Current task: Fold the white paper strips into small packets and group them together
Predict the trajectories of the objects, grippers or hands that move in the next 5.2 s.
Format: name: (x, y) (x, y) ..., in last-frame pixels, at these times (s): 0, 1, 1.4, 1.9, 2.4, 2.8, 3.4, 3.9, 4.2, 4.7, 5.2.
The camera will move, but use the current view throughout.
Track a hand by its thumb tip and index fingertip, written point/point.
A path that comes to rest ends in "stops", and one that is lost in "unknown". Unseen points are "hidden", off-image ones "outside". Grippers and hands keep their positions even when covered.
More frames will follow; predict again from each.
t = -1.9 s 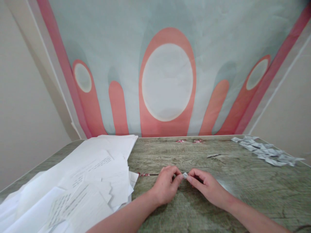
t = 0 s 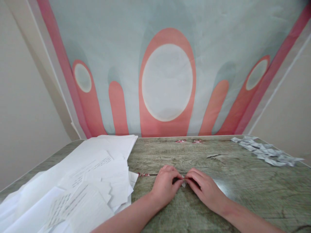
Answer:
small folded white paper packet: (184, 182) (186, 176) (186, 177) (187, 175) (186, 171) (186, 172) (184, 174) (186, 178) (186, 173) (184, 169) (185, 174)
left hand: (182, 182)/(184, 182) (181, 174)/(182, 177) (182, 176)/(182, 179) (181, 175)/(183, 178) (179, 172)/(179, 174) (180, 173)/(181, 175) (184, 179)/(185, 177) (185, 180)/(185, 182) (184, 177)/(184, 174) (178, 170)/(179, 172) (179, 175)/(181, 178)
right hand: (188, 181)/(185, 184) (191, 176)/(190, 181) (190, 178)/(189, 182) (191, 177)/(189, 181) (194, 169)/(193, 172) (191, 172)/(189, 173) (190, 178)/(187, 177) (188, 180)/(189, 184) (189, 177)/(189, 180) (192, 172)/(188, 171) (191, 173)/(186, 175)

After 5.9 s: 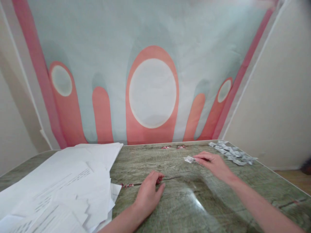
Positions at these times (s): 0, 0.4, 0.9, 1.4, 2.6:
small folded white paper packet: (190, 159) (239, 162) (244, 165) (243, 165) (228, 164)
left hand: (162, 185)/(164, 179) (161, 184)/(165, 180) (162, 183)/(165, 179) (162, 183)/(165, 180) (162, 222)/(160, 189)
right hand: (196, 160)/(192, 159) (246, 166)/(243, 164) (253, 169)/(249, 167) (253, 170)/(249, 165) (201, 210)/(194, 207)

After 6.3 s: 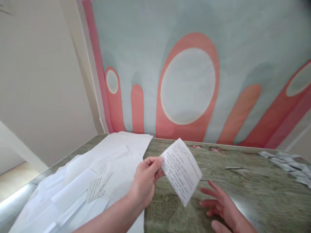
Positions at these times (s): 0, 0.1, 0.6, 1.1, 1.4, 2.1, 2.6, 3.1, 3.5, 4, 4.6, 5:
white paper sheet with printed text: (181, 171) (197, 185) (208, 199) (207, 204) (204, 195) (199, 190) stops
left hand: (163, 159)/(162, 165) (171, 166)/(170, 172) (178, 205)/(190, 184) (182, 202)/(192, 200) (184, 197)/(191, 200) (181, 188)/(181, 184) outside/(206, 200) outside/(206, 202) outside/(207, 202) outside/(206, 198) outside/(204, 200) unknown

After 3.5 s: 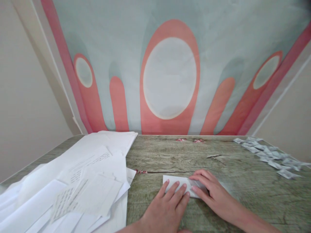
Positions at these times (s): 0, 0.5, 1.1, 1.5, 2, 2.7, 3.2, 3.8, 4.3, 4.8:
left hand: outside/(191, 195) (195, 231)/(190, 191) (192, 232)/(188, 193) unknown
right hand: (195, 188)/(191, 183) (196, 186)/(193, 182) (197, 192)/(195, 184) (199, 198)/(192, 185) (198, 198)/(190, 191) (202, 196)/(187, 192) (199, 197)/(185, 191) (207, 199)/(198, 194) (216, 196)/(207, 198) (207, 199)/(190, 192)

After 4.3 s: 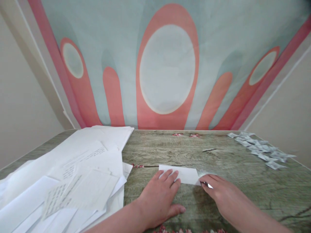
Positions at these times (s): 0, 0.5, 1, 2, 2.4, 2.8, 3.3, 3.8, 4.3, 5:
white paper sheet with printed text: (180, 175) (179, 174) (178, 175) (179, 176) (179, 175) (178, 176) (182, 177) (187, 178) (188, 185) (183, 191)
left hand: (187, 213)/(182, 182) (188, 211)/(185, 183) (186, 207)/(177, 182) (168, 192)/(162, 185) (168, 192)/(163, 182) (169, 191)/(164, 184) (170, 192)/(170, 186) unknown
right hand: (210, 187)/(201, 189) (201, 190)/(186, 184) (200, 191)/(185, 185) (209, 191)/(197, 185) (208, 191)/(197, 187) (197, 178)/(193, 169) (194, 185)/(196, 177) (197, 184)/(196, 183) (205, 194)/(198, 196) (198, 225)/(187, 200)

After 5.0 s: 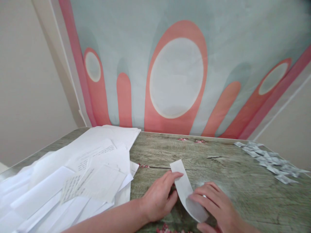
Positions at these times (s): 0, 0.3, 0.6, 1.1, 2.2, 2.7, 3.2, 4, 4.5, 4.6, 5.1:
white paper sheet with printed text: (187, 193) (189, 187) (189, 185) (188, 188) (189, 190) (189, 188) (185, 180) (184, 175) (183, 176) (183, 176) (183, 181)
left hand: (174, 193)/(183, 178) (177, 193)/(184, 173) (178, 194)/(186, 174) (180, 194)/(180, 165) (176, 195)/(183, 194) (181, 202)/(188, 193) (181, 191)/(184, 191) (186, 205)/(191, 182) (188, 210)/(187, 181) (188, 209)/(187, 181) (178, 195)/(184, 185)
right hand: (200, 226)/(191, 201) (191, 208)/(190, 184) (192, 199)/(191, 182) (195, 196)/(191, 193) (199, 188)/(203, 196) (205, 186)/(202, 185) (199, 189)/(196, 193) (195, 181)/(198, 189) (195, 176)/(191, 170) (191, 173)/(187, 167) (185, 173)/(182, 169)

